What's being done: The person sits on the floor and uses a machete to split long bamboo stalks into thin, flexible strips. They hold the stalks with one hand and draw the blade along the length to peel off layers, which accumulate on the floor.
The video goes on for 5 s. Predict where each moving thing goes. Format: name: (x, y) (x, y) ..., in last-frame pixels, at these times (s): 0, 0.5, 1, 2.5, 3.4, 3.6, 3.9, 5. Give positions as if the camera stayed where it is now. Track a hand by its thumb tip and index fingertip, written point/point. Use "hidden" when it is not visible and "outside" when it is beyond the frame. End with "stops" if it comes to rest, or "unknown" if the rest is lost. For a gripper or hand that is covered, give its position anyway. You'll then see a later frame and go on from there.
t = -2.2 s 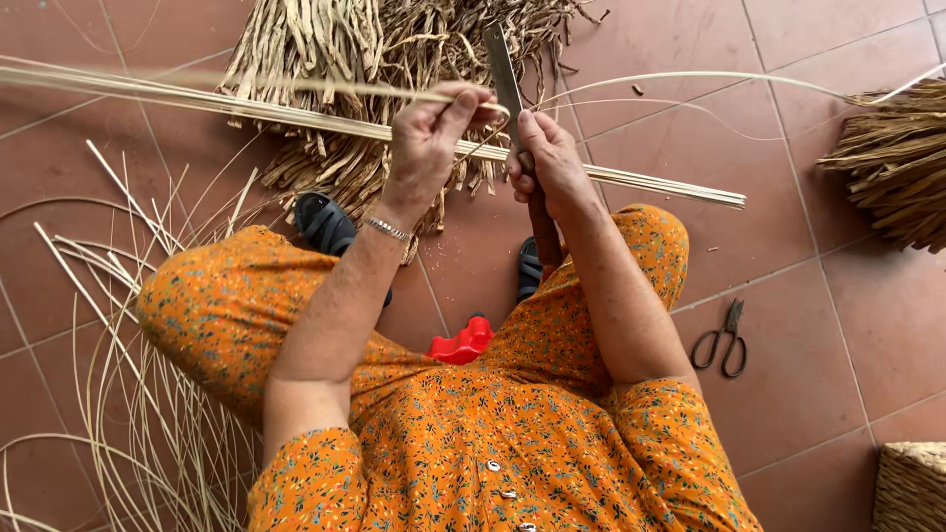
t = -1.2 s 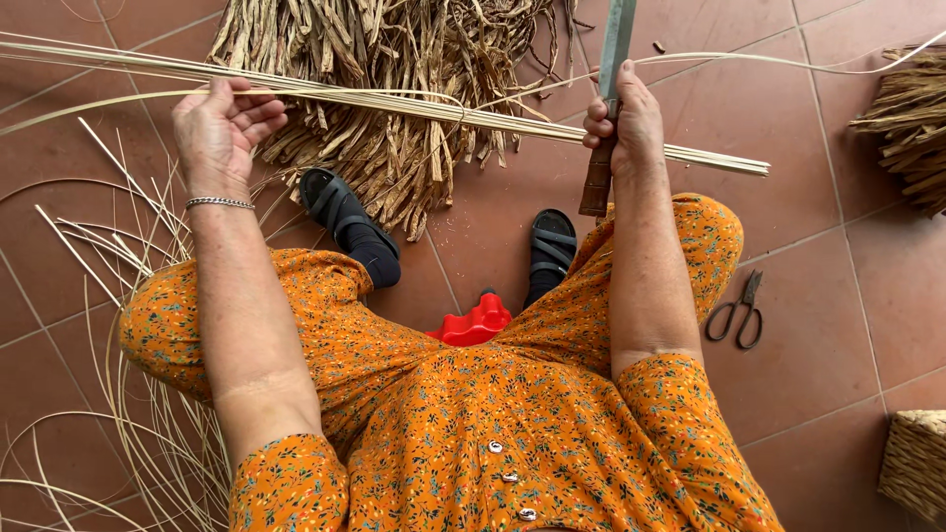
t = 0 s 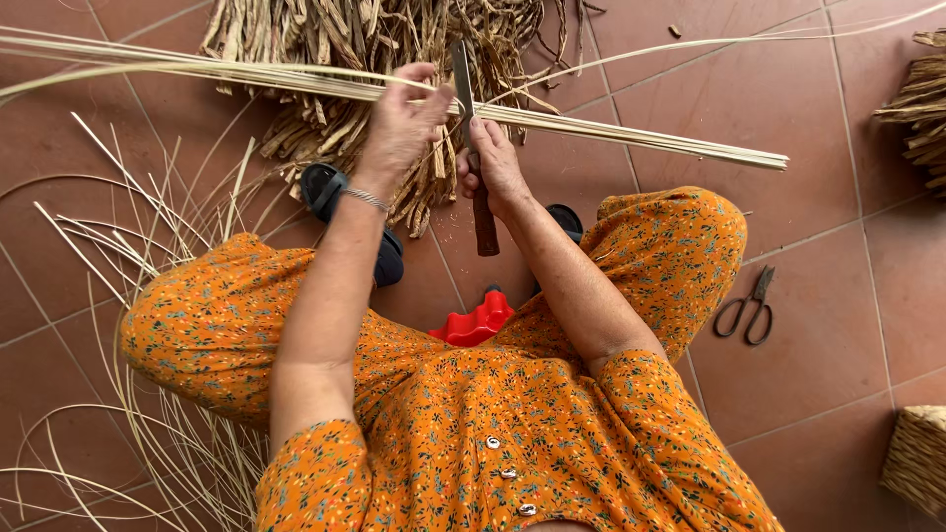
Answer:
machete with wooden handle: (473, 145) (488, 147) (506, 146) (456, 163) (496, 67) (528, 78) (542, 91) (436, 96)
long bamboo strip: (392, 78) (352, 117) (274, 116) hidden (408, 15) (413, 12) outside (474, 40)
thin peeled bamboo strip: (754, 38) (742, 85) (744, 94) (928, 53) stops
left hand: (439, 79)/(432, 65) (369, 97)/(386, 106) (278, 89)/(299, 99) unknown
right hand: (473, 115)/(463, 126) (490, 114)/(472, 124) (507, 105)/(490, 118) (448, 133)/(443, 149) (519, 43)/(477, 42) (529, 61)/(519, 62) (547, 50)/(542, 19) (437, 93)/(436, 74)

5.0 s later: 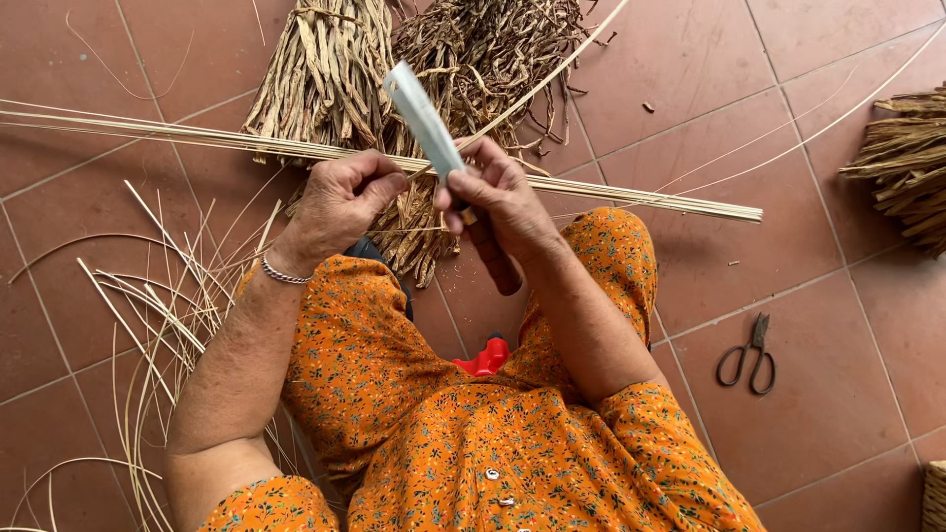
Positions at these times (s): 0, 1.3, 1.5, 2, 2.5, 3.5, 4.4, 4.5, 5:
machete with wooden handle: (451, 174) (442, 191) (486, 170) (547, 148) (471, 180) (551, 159) (600, 148) (565, 155) (488, 177)
long bamboo strip: (480, 133) (484, 146) (465, 158) (471, 159) (444, 173) (454, 170) (423, 167) (417, 182) (419, 184)
left hand: (404, 183)/(408, 180) (401, 198)/(406, 191) (377, 206)/(380, 205) (324, 218)/(330, 218) (406, 191)/(410, 177) (355, 200)/(354, 205) (289, 192)/(289, 180) (332, 186)/(331, 164) (443, 174)/(449, 167)
right hand: (451, 173)/(450, 158) (448, 183)/(449, 171) (488, 164)/(488, 153) (549, 141)/(553, 136) (474, 173)/(478, 163) (555, 152)/(561, 144) (603, 136)/(611, 136) (568, 146)/(576, 146) (494, 168)/(498, 157)

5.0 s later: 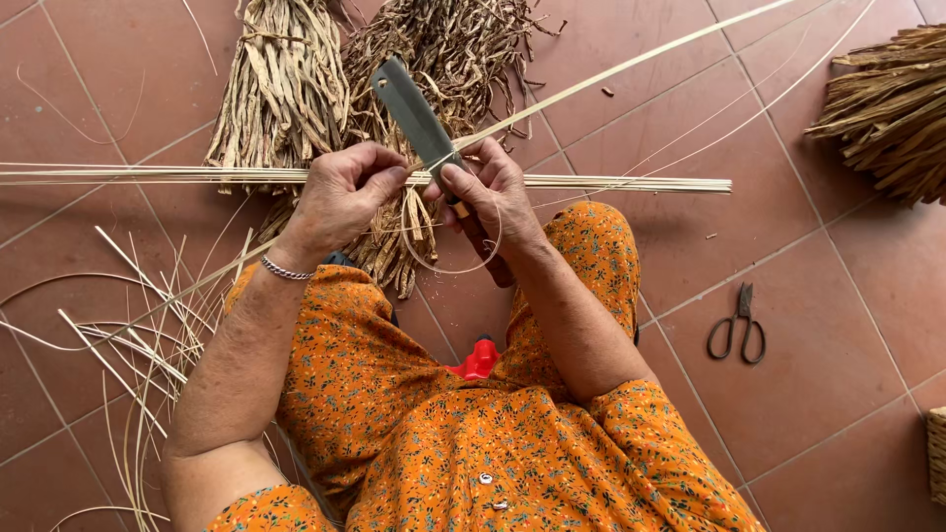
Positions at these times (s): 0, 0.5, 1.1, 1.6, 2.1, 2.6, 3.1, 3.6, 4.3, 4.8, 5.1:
machete with wooden handle: (445, 171) (519, 134) (557, 130) (430, 178) (480, 161) (546, 134) (696, 148) (614, 163) (628, 154) (522, 162) (504, 173)
long bamboo strip: (377, 188) (340, 184) (279, 202) (347, 201) (377, 185) (345, 187) (281, 181) (304, 160) (328, 191) (420, 179) (409, 160)
left hand: (400, 174)/(406, 167) (329, 192)/(338, 186) (248, 205)/(254, 195) (410, 168)/(423, 160) (388, 181)/(393, 186) (336, 192)/(340, 193) (280, 189)/(285, 187) (299, 167)/(298, 159) (319, 196)/(316, 191) (437, 171)/(451, 161) (432, 146)/(435, 150)
right hand: (450, 162)/(454, 150) (519, 130)/(525, 122) (562, 122)/(570, 120) (433, 175)/(435, 163) (483, 157)/(489, 146) (549, 132)/(558, 125) (729, 123)/(720, 119) (658, 113)/(609, 115) (616, 124)/(594, 120) (489, 152)/(479, 157) (524, 128)/(478, 128)

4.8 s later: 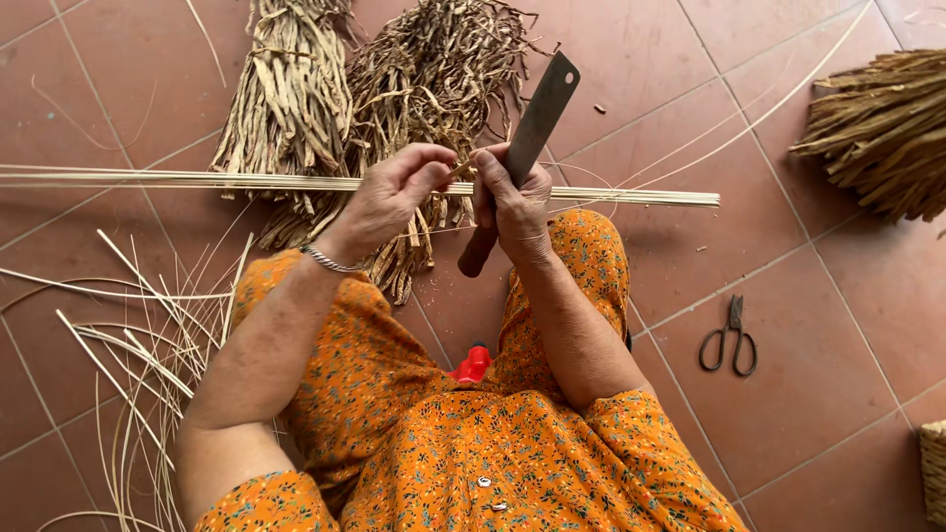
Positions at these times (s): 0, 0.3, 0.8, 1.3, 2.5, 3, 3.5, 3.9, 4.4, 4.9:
machete with wooden handle: (517, 166) (501, 175) (482, 199) (483, 206) (480, 211) (479, 214) (483, 216) (478, 216) (490, 214) (485, 210)
long bamboo strip: (421, 180) (410, 162) (423, 166) (419, 173) (424, 180) (424, 186) (429, 190) (431, 195) (438, 196) (439, 192)
left hand: (437, 173)/(450, 164) (433, 148)/(436, 153) (440, 164)/(438, 166) (445, 168)/(443, 176) (448, 177)/(444, 186) (451, 181)/(442, 191) (453, 184)/(445, 190) (454, 188)/(444, 194) stops
right hand: (487, 155)/(477, 160) (519, 132)/(477, 134) (498, 166)/(448, 150) (508, 173)/(453, 169) (501, 185)/(450, 172) (502, 188)/(453, 179) (507, 186)/(461, 188) (500, 186)/(458, 191) (514, 181)/(454, 182) (508, 176)/(455, 190)

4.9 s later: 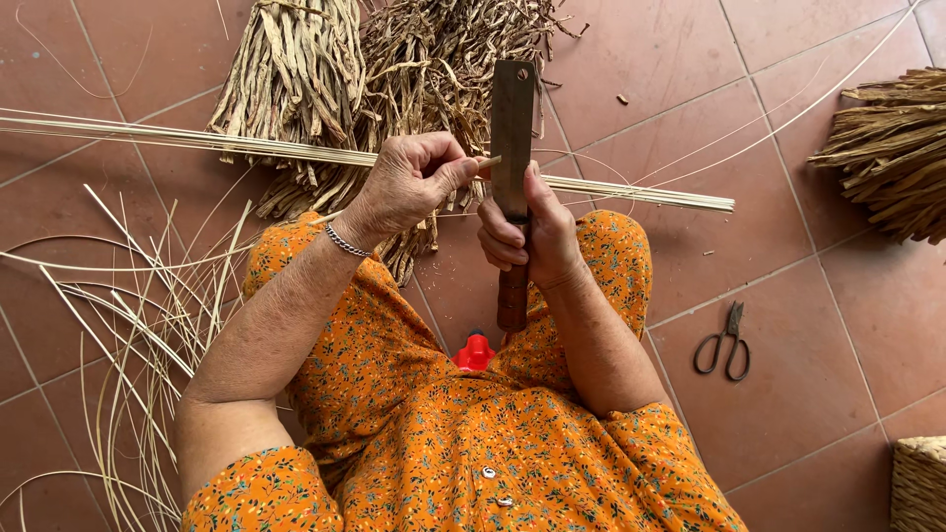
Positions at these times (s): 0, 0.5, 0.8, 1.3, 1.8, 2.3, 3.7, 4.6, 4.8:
machete with wooden handle: (511, 195) (501, 191) (525, 183) (518, 183) (507, 184) (491, 184) (627, 159) (479, 185) (464, 186)
long bamboo strip: (461, 170) (462, 174) (466, 172) (468, 172) (470, 168) (481, 157) (426, 136) (434, 171) (444, 159)
left hand: (475, 167)/(466, 180) (480, 170)/(470, 179) (474, 172)/(469, 179) (478, 166)/(468, 177) (481, 166)/(471, 175) (503, 162)/(499, 140) (266, 111)/(269, 119) (340, 106)/(327, 53) (471, 170)/(441, 113)
right hand: (539, 161)/(482, 170) (528, 160)/(482, 176) (558, 159)/(493, 154) (549, 163)/(484, 163) (537, 160)/(486, 167) (505, 162)/(484, 176) (659, 124)/(628, 131) (484, 153)/(460, 159) (467, 155)/(453, 169)

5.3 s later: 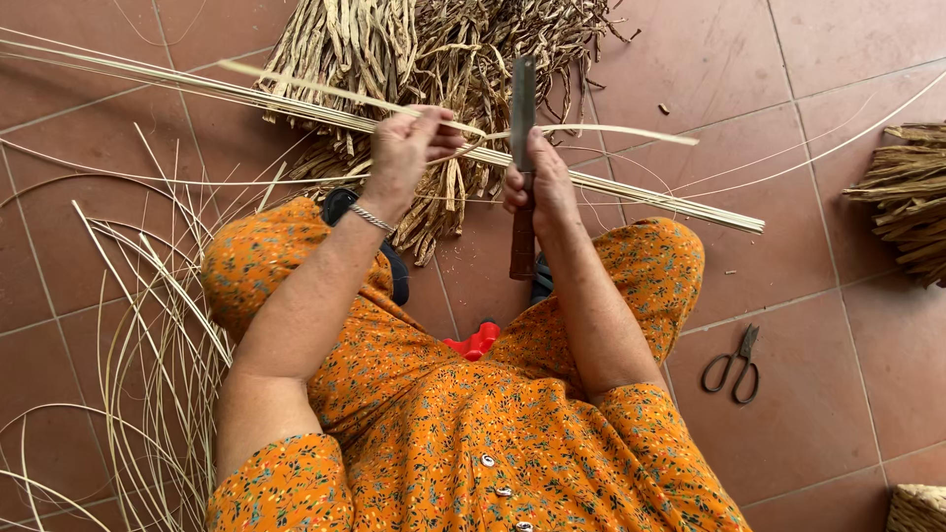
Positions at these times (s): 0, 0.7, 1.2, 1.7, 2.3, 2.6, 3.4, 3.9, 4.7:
machete with wooden handle: (523, 166) (637, 159) (576, 147) (500, 166) (509, 157) (562, 155) (629, 146) (516, 164) (494, 163)
long bamboo strip: (443, 123) (413, 102) (406, 77) (421, 48) (445, 96) (412, 94) (418, 88) (434, 69) (447, 69)
left hand: (431, 109)/(448, 116) (208, 83)/(236, 89) (240, 49)/(279, 54) (325, 36)/(352, 16) (453, 84)/(462, 102) (351, 58)/(376, 75) (268, 55)/(305, 70) (308, 31)/(357, 42) (461, 67)/(463, 83)
right hand: (538, 129)/(517, 145) (670, 127)/(633, 133) (606, 119)/(556, 120) (510, 133)/(484, 136) (524, 120)/(500, 137) (586, 117)/(549, 124) (665, 123)/(612, 109) (528, 131)/(511, 137) (495, 125)/(476, 136)

